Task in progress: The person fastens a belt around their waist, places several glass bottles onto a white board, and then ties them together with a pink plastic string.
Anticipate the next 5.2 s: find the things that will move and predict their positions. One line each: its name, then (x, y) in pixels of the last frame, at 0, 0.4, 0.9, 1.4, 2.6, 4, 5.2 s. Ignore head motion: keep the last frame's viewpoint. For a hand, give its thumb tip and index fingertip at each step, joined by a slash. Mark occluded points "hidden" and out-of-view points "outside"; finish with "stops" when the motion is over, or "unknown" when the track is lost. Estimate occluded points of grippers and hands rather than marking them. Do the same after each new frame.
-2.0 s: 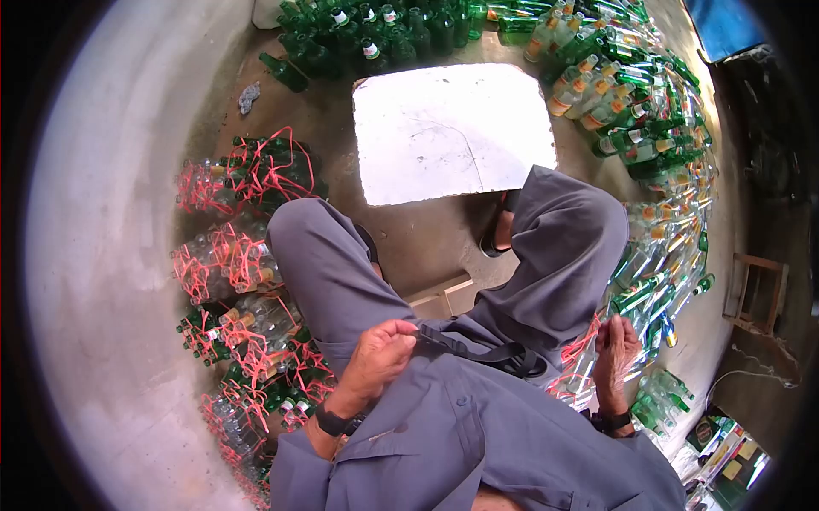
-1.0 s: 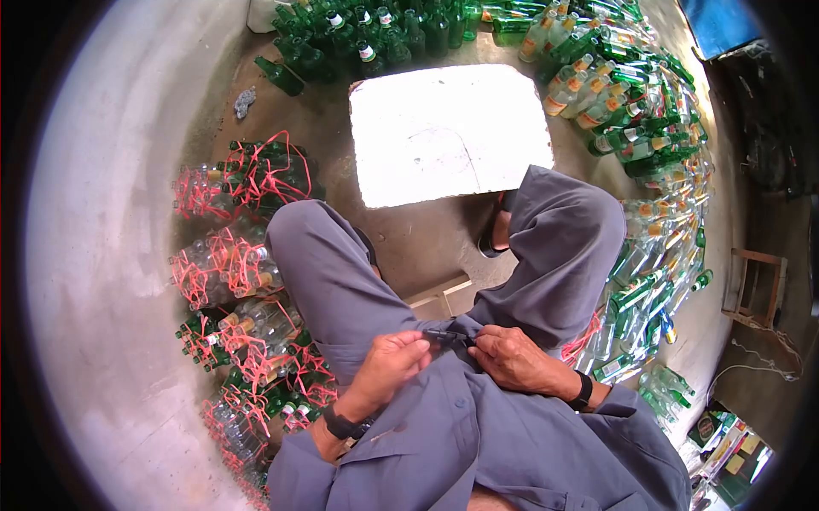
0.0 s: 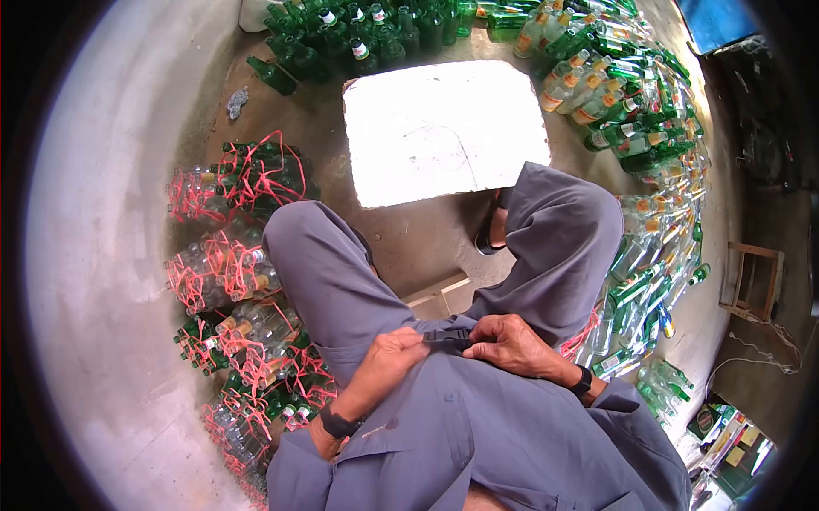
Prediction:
left hand: (427, 350)/(428, 351) (425, 349)/(428, 349) (426, 352)/(424, 355) (428, 356)/(426, 355) (422, 351)/(423, 349) (430, 353)/(430, 350) (446, 361)/(453, 348)
right hand: (470, 353)/(476, 343) (468, 355)/(474, 344) (463, 353)/(471, 348) (462, 359)/(474, 352) (517, 378)/(516, 357) (503, 386)/(494, 360) (499, 346)/(501, 349)

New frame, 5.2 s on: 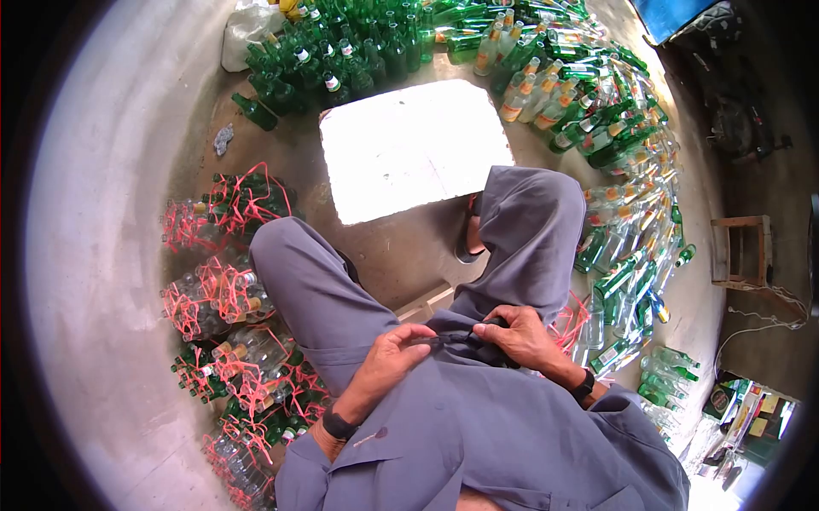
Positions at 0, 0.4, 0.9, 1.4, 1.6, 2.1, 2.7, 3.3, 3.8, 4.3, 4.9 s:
left hand: (429, 348)/(434, 336) (446, 366)/(447, 341) (460, 361)/(456, 333) (451, 348)/(457, 332) (450, 346)/(457, 336) (451, 355)/(457, 338) (442, 361)/(448, 339) (441, 375)/(450, 345) (442, 399)/(458, 368) (425, 386)/(433, 356) (400, 368)/(406, 345)
right hand: (477, 326)/(482, 332) (482, 319)/(484, 317) (475, 312)/(474, 312) (508, 301)/(500, 308) (517, 321)/(512, 327) (484, 367)/(480, 339) (467, 355)/(465, 343) (467, 368)/(476, 361) (513, 396)/(526, 396) (534, 396)/(544, 406) (536, 413)/(525, 413)

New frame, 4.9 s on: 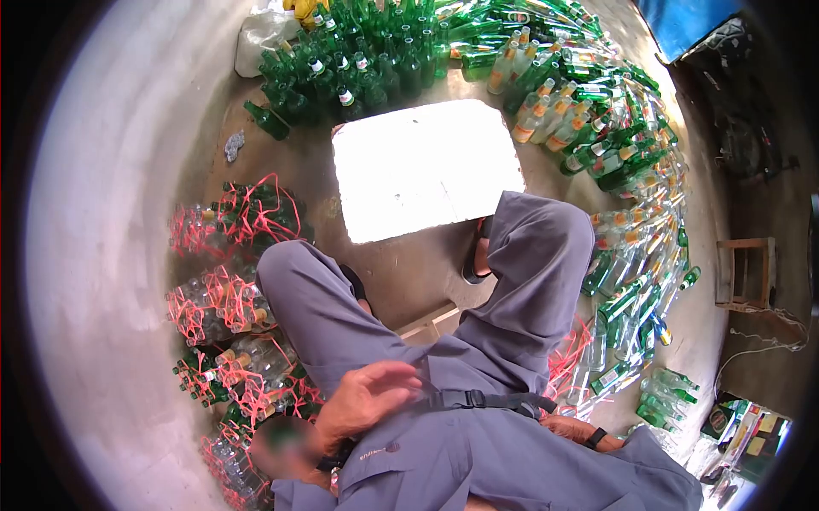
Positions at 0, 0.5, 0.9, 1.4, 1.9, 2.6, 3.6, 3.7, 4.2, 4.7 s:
green glass bottle with pale body label: hidden hidden hidden hidden hidden (370, 97) (370, 97) (366, 99) (372, 102) (375, 77)
left hand: (406, 394)/(413, 371) (303, 287)/(310, 270) (293, 29)/(313, 40) (387, 77)/(390, 87) (427, 175)/(427, 179) (461, 177)/(461, 177) (410, 108)/(407, 106) (408, 98)/(405, 96) (403, 85)/(398, 87) (402, 81)/(398, 82)
right hand: (534, 435)/(524, 435) (544, 373)/(543, 380) (560, 302)/(553, 305) (578, 275)/(570, 274) (576, 279)/(567, 280) (566, 95)/(556, 101) (364, 86)/(365, 69) (363, 88)/(364, 73) (369, 88)/(379, 81) (366, 60)/(379, 52)

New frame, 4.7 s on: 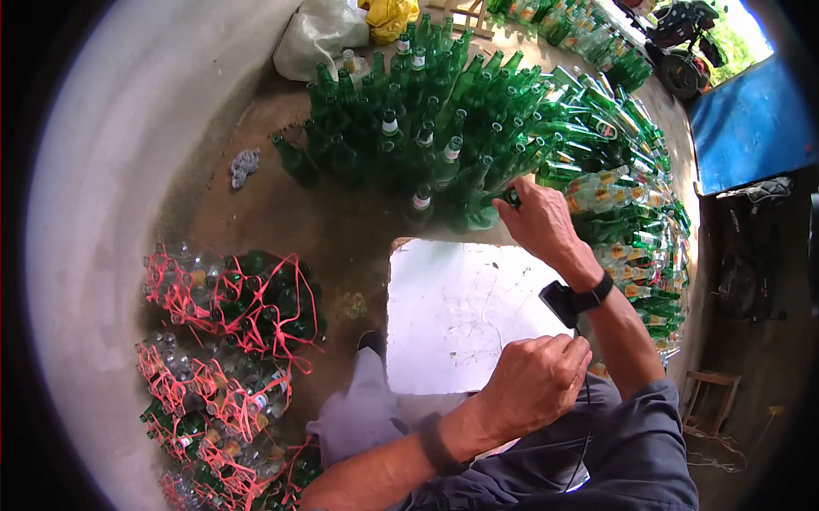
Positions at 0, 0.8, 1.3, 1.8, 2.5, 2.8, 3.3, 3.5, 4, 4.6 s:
green glass bottle with pale body label: (485, 210) (485, 278) (483, 286) (481, 297) stops
green glass bottle with white neck label: (418, 211) (418, 211) (418, 211) (418, 211) (418, 211) (418, 211) (415, 207) (424, 209) (491, 211) (542, 303)
left hand: (584, 360)/(578, 357) (585, 369)/(580, 365) (587, 371)/(577, 372) (577, 356)/(573, 345) (560, 349)/(552, 330) (555, 352)/(545, 337) (542, 354)/(538, 340) stops
right hand: (500, 204)/(516, 194) (506, 289)/(521, 269) (497, 302)/(515, 283) (501, 319)/(511, 291) (520, 279)/(510, 261) (461, 211)/(453, 182) (422, 200)/(425, 193) (430, 200)/(437, 198) (522, 197)/(538, 194) (568, 308)/(580, 298)

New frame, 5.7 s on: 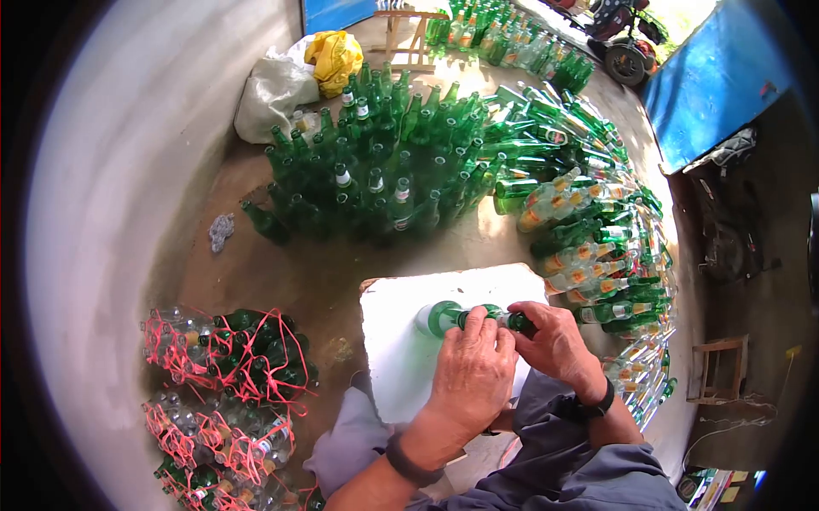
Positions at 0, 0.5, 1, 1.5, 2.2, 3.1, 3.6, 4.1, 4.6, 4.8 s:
green glass bottle with pale body label: (443, 319) (437, 318) hidden hidden (431, 334) (447, 332) stops
left hand: (512, 358)/(505, 339) (508, 350)/(503, 330) (477, 334)/(481, 311) (480, 341)/(474, 333) (488, 355)/(479, 322) (523, 426)/(511, 411) (544, 478)/(522, 477) (529, 457)/(518, 458) (527, 435)/(519, 432) (525, 427)/(516, 425)
right hand: (508, 332)/(514, 311) (502, 332)/(512, 311) (499, 330)/(505, 318) (500, 328)/(506, 311) (498, 331)/(505, 311) (523, 361)/(527, 328) (534, 299)/(543, 285) (478, 237)/(473, 218) (443, 212)/(429, 191) (442, 209)/(428, 193)

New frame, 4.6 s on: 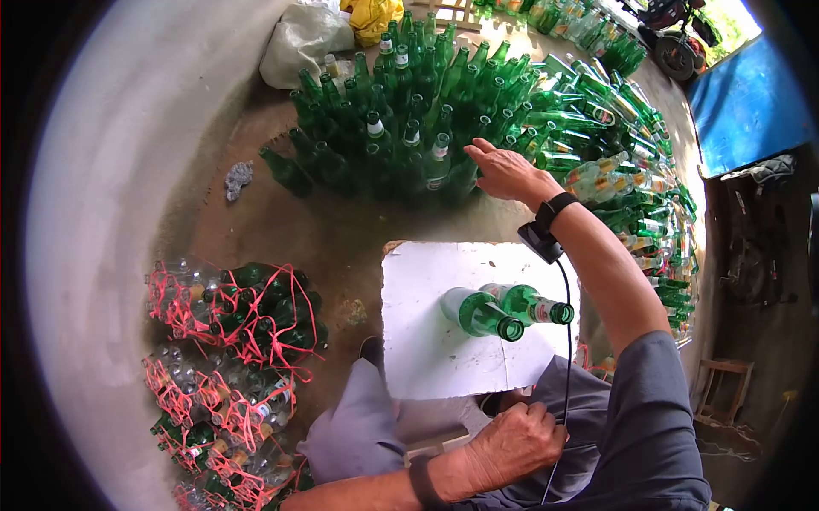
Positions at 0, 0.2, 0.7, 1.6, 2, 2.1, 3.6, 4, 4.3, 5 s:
plain green glass bottle: (461, 180) (459, 180) (469, 185) (564, 273) (556, 300) stops
plain green glass bottle: (409, 181) (409, 181) (409, 181) (409, 181) (409, 181) (409, 181) (407, 180) (409, 185) (437, 186) (571, 152)
left hand: (547, 441)/(539, 437) (547, 432)/(537, 429) (553, 421)/(540, 419) (565, 413)/(547, 415) (557, 417)/(550, 414) (553, 416)/(550, 416) (542, 397)/(534, 394) (539, 390)/(528, 390) (536, 396)/(530, 395) (550, 410)/(533, 406)
right hand: (486, 176)/(472, 151) (484, 173)/(470, 154) (491, 180)/(497, 183) (610, 270)/(621, 264) (586, 315)/(597, 304) (588, 310)/(603, 308) (417, 171)/(418, 172) (419, 171)/(424, 176) (432, 160)/(435, 159) (609, 146)/(625, 151)

